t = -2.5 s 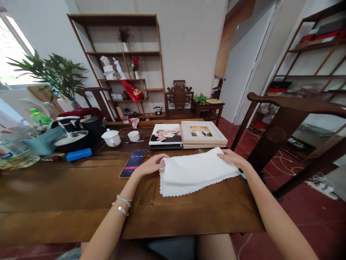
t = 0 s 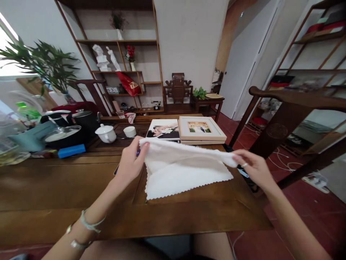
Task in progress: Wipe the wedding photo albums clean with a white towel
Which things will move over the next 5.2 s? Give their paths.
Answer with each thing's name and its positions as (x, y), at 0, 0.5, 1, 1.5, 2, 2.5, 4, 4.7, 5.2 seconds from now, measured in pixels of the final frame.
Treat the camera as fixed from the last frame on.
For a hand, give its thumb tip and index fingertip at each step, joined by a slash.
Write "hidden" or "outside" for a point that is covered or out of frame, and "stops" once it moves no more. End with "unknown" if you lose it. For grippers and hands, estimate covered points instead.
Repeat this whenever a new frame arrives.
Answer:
white towel: (187, 165) (191, 189) (189, 187) (189, 182) (189, 185) (189, 159) (189, 203) (178, 172) (188, 132)
left hand: (148, 145)/(148, 147) (159, 153)/(158, 145) (154, 206)/(159, 205) (151, 220)/(156, 218) (146, 205)/(153, 205) (140, 157)/(133, 161) unknown
right hand: (233, 158)/(230, 157) (223, 149)/(223, 145) (244, 207)/(235, 205) (233, 195)/(231, 193) (247, 207)/(253, 214) (253, 147)/(258, 148) (261, 209)/(253, 210) (294, 137)/(295, 133) (256, 105)/(256, 106)

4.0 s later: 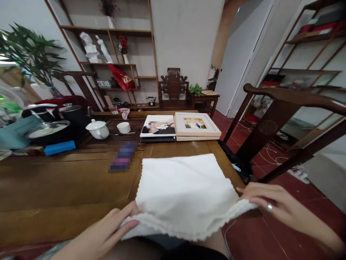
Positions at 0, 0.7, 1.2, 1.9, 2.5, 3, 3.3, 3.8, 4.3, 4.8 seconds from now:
white towel: (185, 196) (175, 166) (184, 127) (182, 187) (180, 167) (184, 168) (195, 187) (186, 195) (187, 180) (180, 169)
right hand: (251, 199)/(244, 200) (283, 132)/(284, 128) (250, 101)/(249, 102) (235, 180)/(232, 183) (207, 151)/(203, 148) (181, 160)/(182, 157) (189, 166)/(187, 165) (194, 181)/(188, 179) (194, 157)/(191, 159) (196, 155)/(188, 144)

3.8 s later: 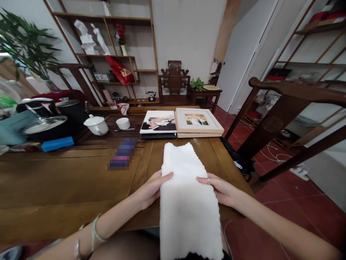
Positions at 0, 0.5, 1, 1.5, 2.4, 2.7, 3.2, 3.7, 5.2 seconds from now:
white towel: (187, 194) (189, 178) (181, 167) (187, 166) (186, 163) (186, 164) (199, 159) (216, 152) (216, 152)
left hand: (176, 173)/(178, 169) (169, 156)/(170, 158) (164, 148)/(164, 147) (176, 163)/(172, 151) (166, 174)/(183, 166) (177, 161)/(178, 154) (195, 145)/(191, 138) (162, 130)/(163, 130) unknown
right hand: (196, 180)/(190, 177) (197, 155)/(194, 158) (198, 152)/(190, 141) (200, 159)/(189, 158) (197, 181)/(184, 169) (203, 161)/(198, 164) (209, 153)/(209, 145) (229, 141)/(233, 140) (208, 151)/(193, 157)

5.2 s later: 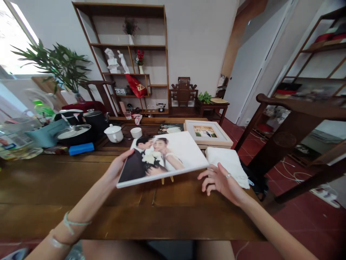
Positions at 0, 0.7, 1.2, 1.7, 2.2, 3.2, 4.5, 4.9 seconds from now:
white towel: (227, 165) (227, 165) (226, 166) (233, 158) (212, 167) (200, 161) (230, 158) (221, 162)
white wedding album with couple portrait cover: hidden (175, 174) (180, 175) (187, 177) (181, 178) (181, 178) (188, 176) (188, 174)
right hand: (217, 164)/(203, 169) (222, 183)/(221, 187) (228, 164)/(230, 165) (240, 159)/(250, 147) (218, 162)/(220, 154) (226, 163)/(219, 165) (245, 175)/(234, 169) (239, 177)/(224, 171)

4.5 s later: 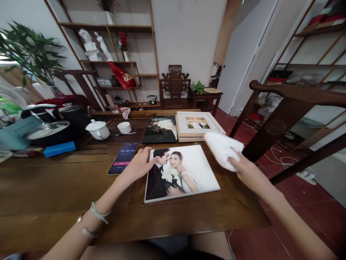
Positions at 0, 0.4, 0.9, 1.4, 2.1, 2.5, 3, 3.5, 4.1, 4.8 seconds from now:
white towel: (223, 149) (214, 153) (204, 151) (204, 152) (209, 147) (204, 154) (199, 151) (200, 157) (198, 152) (197, 156)
white wedding album with couple portrait cover: (180, 171) (179, 169) (179, 171) (178, 178) stops
left hand: (160, 157)/(156, 151) (161, 162)/(155, 151) (167, 171)/(170, 162) (165, 167)/(167, 156) stops
right hand: (237, 165)/(227, 160) (232, 167)/(217, 162) (212, 165)/(202, 155) (211, 166)/(202, 156) (218, 164)/(212, 155) (213, 168)/(201, 160) (210, 159)/(198, 154) (207, 173)/(196, 168) (199, 166)/(192, 160) (197, 172)/(190, 166)

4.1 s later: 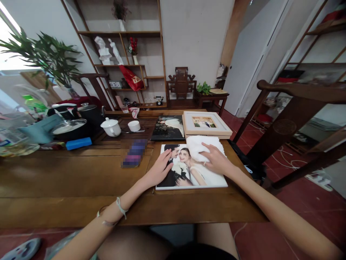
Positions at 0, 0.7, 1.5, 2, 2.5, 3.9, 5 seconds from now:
white towel: (204, 149) (203, 153) (194, 159) (195, 158) (174, 145) (191, 181) (197, 148)
right hand: (205, 162)/(198, 156) (203, 168)/(197, 163) (187, 176)/(182, 170) (194, 172)/(184, 166) (172, 149)/(168, 148) (193, 203)/(182, 195) (203, 159)/(195, 156)

